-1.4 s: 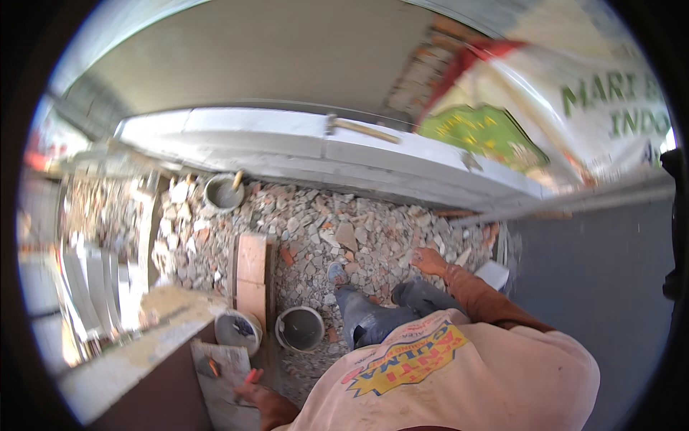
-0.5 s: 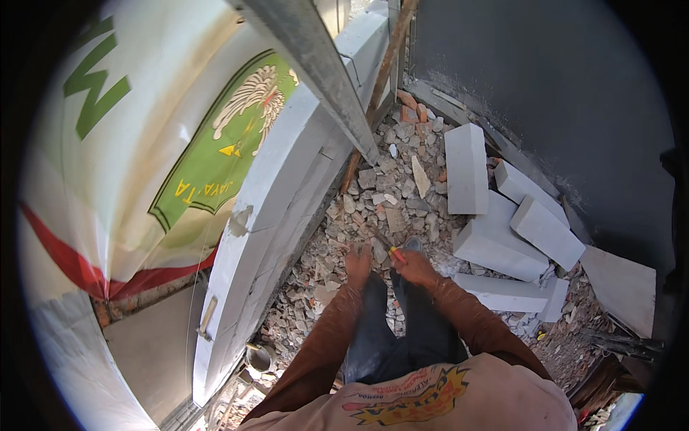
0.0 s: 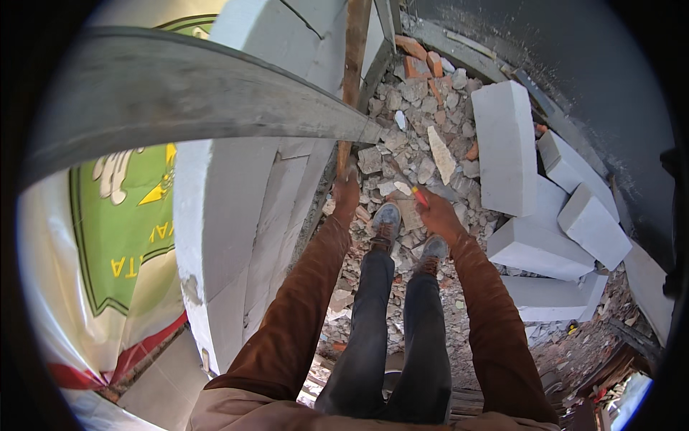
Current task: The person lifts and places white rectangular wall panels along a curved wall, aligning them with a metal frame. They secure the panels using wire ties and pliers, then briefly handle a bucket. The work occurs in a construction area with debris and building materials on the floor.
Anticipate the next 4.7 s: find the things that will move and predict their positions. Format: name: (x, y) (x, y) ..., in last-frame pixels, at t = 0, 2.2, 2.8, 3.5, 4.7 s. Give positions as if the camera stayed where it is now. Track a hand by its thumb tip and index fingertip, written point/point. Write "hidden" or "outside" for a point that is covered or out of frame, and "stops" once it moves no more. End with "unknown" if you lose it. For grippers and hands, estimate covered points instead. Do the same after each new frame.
pliers with red and yellow handles: (413, 190) (380, 177) (371, 180) (374, 182) (560, 199)
left hand: (354, 171)/(353, 170) (343, 163)/(358, 168) (337, 177)/(356, 183) (350, 174)/(359, 179) outside
right hand: (417, 205)/(419, 186) (383, 185)/(393, 181) (369, 193)/(370, 198) (372, 185)/(370, 198) (557, 214)/(551, 208)

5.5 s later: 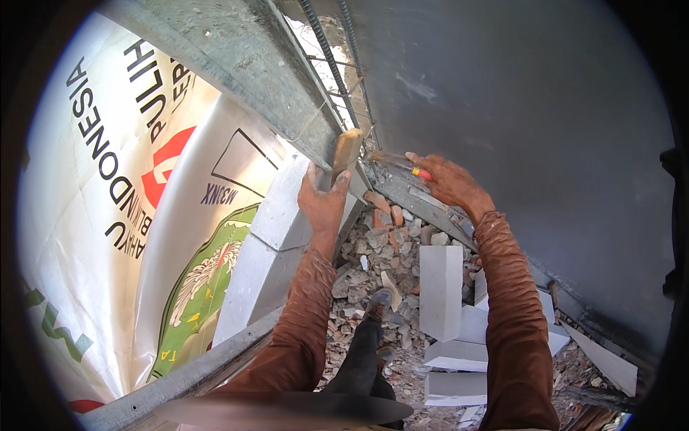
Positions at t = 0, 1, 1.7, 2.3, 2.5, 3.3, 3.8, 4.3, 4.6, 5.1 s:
pliers with red and yellow handles: (415, 170) (400, 194) (397, 194) (409, 185) (406, 191) hidden hidden hidden (346, 387) outside
left hand: (348, 175)/(316, 161) (346, 173)/(322, 164) (350, 173)/(317, 164) (353, 170)/(316, 162) (353, 169)/(313, 162) (347, 329)/(343, 320) (321, 383)/(317, 378) outside outside outside
right hand: (427, 179)/(413, 156) (405, 198)/(411, 190) (397, 205)/(404, 212) (411, 195)/(422, 204) (407, 206)/(403, 204) (406, 390)/(397, 398) (445, 396)/(441, 402) (416, 353)/(426, 354) (351, 394)/(370, 383) outside

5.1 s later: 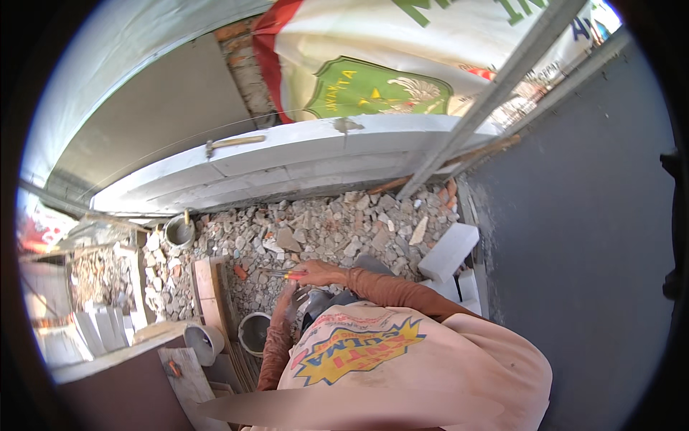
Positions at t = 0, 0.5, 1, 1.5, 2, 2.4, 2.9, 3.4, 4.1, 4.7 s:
pliers with red and yellow handles: (290, 275) (307, 274) (294, 314) (248, 381) (211, 417) (214, 415) stops
gray mortar bucket with wire handle: (256, 333) (256, 333) (256, 333) (256, 333) (256, 333) (256, 333) (256, 333) (256, 333) (255, 324) (318, 247)
left hand: (291, 283)/(300, 278) (285, 275)/(300, 271) (297, 295)/(307, 292) (249, 361)/(256, 363) (217, 406)/(226, 412) (220, 404)/(225, 407) (222, 402)/(226, 409) (263, 353)/(269, 356) (243, 326)/(252, 328) (286, 233)/(296, 247)
right hand: (302, 284)/(301, 279) (312, 287)/(318, 282) (316, 303)/(315, 303) (299, 294)/(305, 292) (339, 263)/(344, 265) (327, 278)/(335, 275) (333, 282)/(339, 284) (341, 292)/(348, 285) (333, 299)/(336, 293) (329, 253)/(305, 246)

